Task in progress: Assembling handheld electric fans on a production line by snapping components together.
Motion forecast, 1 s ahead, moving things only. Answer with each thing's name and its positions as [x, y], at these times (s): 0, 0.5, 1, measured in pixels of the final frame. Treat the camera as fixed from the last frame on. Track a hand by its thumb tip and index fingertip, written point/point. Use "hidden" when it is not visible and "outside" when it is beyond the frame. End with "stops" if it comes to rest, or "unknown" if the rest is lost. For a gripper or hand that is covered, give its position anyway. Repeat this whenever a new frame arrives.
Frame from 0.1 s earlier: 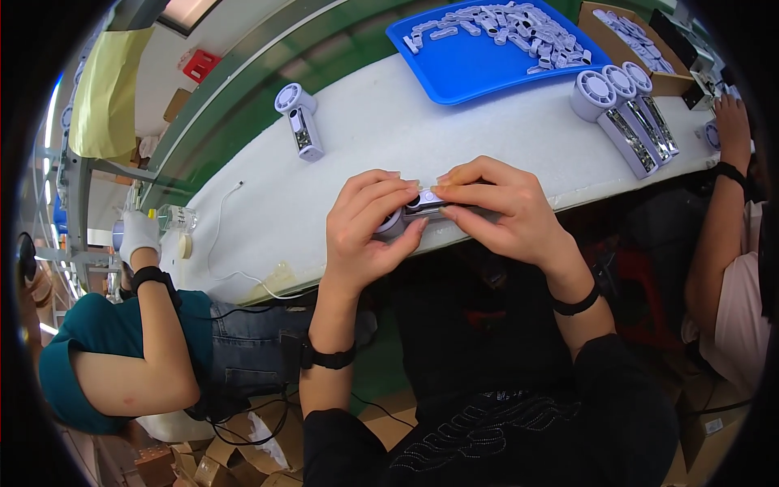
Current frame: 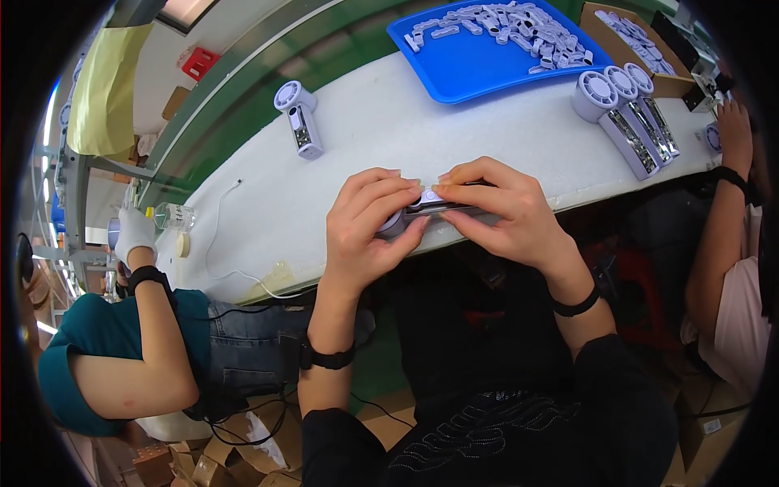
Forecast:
left hand: [419, 216]/[415, 190] [423, 217]/[421, 188] [429, 211]/[409, 170]
right hand: [453, 214]/[440, 193] [458, 217]/[443, 189] [456, 202]/[445, 172]

